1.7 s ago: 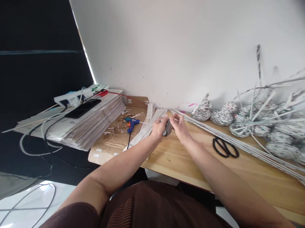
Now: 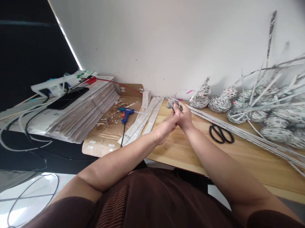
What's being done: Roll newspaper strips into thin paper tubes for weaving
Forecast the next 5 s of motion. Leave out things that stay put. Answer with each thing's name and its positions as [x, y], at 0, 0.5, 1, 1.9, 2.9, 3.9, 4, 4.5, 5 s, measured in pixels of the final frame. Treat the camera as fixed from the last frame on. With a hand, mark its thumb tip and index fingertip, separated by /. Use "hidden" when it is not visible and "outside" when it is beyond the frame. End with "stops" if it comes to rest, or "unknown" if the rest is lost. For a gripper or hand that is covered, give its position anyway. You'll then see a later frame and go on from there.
gray cloth rag: [174, 106] [152, 138] [172, 117] [170, 120] [167, 121] [170, 121] stops
long newspaper strip: [153, 116] [153, 116] [153, 116] [153, 116] [153, 116] [153, 116] [148, 123] [150, 124] [152, 119]
left hand: [177, 109]/[184, 112] [142, 130]/[143, 131] [141, 147]/[144, 148] [144, 159]/[143, 140] [127, 138]/[125, 132] [134, 138]/[136, 136] [141, 150]/[144, 139] [138, 143]/[139, 142] [143, 133]/[139, 132]
right hand: [174, 104]/[170, 105] [150, 145]/[146, 144] [170, 107]/[168, 111] [167, 112]/[167, 112] [168, 111]/[167, 115] [167, 116]/[167, 117] [167, 116]/[167, 117] [161, 118]/[158, 115] [153, 127]/[148, 126]

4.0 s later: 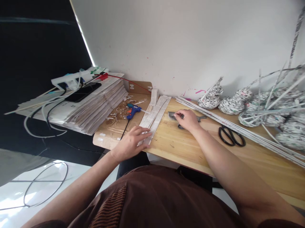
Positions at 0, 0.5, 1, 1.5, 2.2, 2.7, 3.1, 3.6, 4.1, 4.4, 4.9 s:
long newspaper strip: [158, 119] [160, 120] [162, 115] [164, 116] [194, 98] [196, 103] [192, 97] [185, 93] [171, 98] [165, 107] [152, 127]
long newspaper strip: hidden hidden hidden hidden [162, 125] [156, 141] [156, 138] [149, 127] [131, 116] [133, 133] [134, 130]
left hand: [148, 145]/[151, 135] [146, 138]/[146, 137] [152, 129]/[147, 128] [152, 124]/[149, 116] [151, 140]/[152, 140] [153, 140]/[155, 135] [168, 106]/[163, 98] [171, 101]/[169, 97] [147, 98]/[147, 96] [148, 112]/[151, 107] unknown
right hand: [174, 115]/[174, 115] [169, 116]/[167, 113] [161, 124]/[156, 123] [162, 122]/[163, 122] [191, 99]/[190, 101] [194, 98]/[187, 99] [201, 99]/[194, 94] [196, 102]/[192, 92] [187, 104]/[180, 100] [185, 105]/[178, 105] [182, 105]/[175, 109]

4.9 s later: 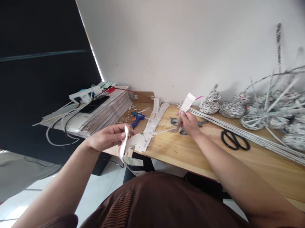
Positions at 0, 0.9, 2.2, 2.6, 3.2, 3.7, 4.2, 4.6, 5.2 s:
long newspaper strip: [155, 134] [169, 145] stops
long newspaper strip: [139, 135] [140, 131] [151, 127] stops
thin rolling stick: hidden hidden hidden hidden [153, 124] [156, 123] [156, 122] [153, 129] [148, 142]
right hand: [181, 111]/[176, 115] [176, 114]/[176, 120] stops

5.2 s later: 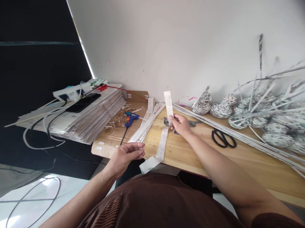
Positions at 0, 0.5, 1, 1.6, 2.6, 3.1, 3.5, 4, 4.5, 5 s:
long newspaper strip: [163, 143] [163, 143] [162, 144] [162, 144] [145, 146] [148, 145] [149, 144] [150, 143] [147, 147] [153, 140]
thin rolling stick: [142, 142] [144, 139] [143, 137] hidden hidden [136, 148] [153, 122] [157, 117] [160, 121] [164, 109]
left hand: [143, 151]/[143, 145] [142, 147]/[142, 141] [143, 145]/[141, 140] [143, 158]/[145, 157] [97, 186]/[104, 179] [133, 156]/[134, 149] [150, 130]/[151, 121] [154, 124]/[154, 117] [161, 124]/[161, 123] [165, 109]/[165, 107]
right hand: [170, 116]/[168, 120] [169, 116]/[168, 120] [169, 116]/[168, 120] [169, 116]/[168, 120] [165, 118]/[168, 123] [164, 121]/[166, 124] [167, 117]/[167, 121] stops

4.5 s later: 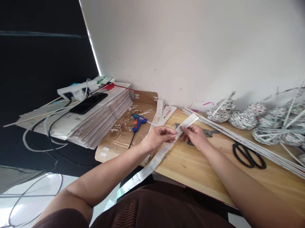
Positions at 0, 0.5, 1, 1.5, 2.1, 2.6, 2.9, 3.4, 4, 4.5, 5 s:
gray cloth rag: [195, 137] [195, 137] [195, 137] [195, 137] [195, 137] [195, 137] [195, 137] [186, 133] [190, 129] [191, 131] [190, 128]
long newspaper strip: [157, 159] [164, 150] [169, 148] [165, 150] [165, 151] [166, 152] [166, 152] [164, 151] [159, 149] stops
thin rolling stick: [175, 131] [181, 117] [180, 122] [182, 122] [182, 123] [181, 123] [182, 120] hidden hidden hidden hidden
left hand: [178, 136]/[176, 133] [182, 117]/[181, 114] [179, 120]/[179, 118] [180, 121]/[181, 119] [180, 122]/[182, 119] [179, 120]/[180, 119] [180, 122]/[181, 117] [177, 115]/[175, 116] [182, 121]/[180, 123] [180, 121]/[180, 123] [179, 119]/[180, 121]
right hand: [180, 126]/[181, 132] [180, 125]/[180, 129] [188, 122]/[188, 123] [182, 123]/[182, 130] [181, 125]/[181, 130] [183, 122]/[180, 126] [186, 120]/[180, 120] [181, 132]/[179, 124] [192, 119]/[193, 127] [192, 119]/[191, 127] [189, 123]/[188, 119]

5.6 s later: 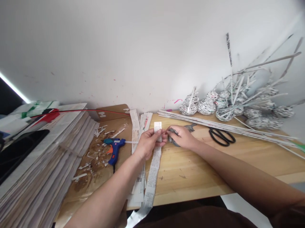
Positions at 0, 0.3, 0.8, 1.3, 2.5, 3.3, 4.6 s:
long newspaper strip: [153, 174] [153, 178] [149, 179] [148, 179] [148, 174] stops
right hand: [167, 131]/[165, 134] [169, 129]/[163, 128] [168, 138]/[169, 140] [169, 115]/[165, 125] [163, 127]/[159, 129] [162, 127]/[162, 129] [161, 127]/[163, 132]

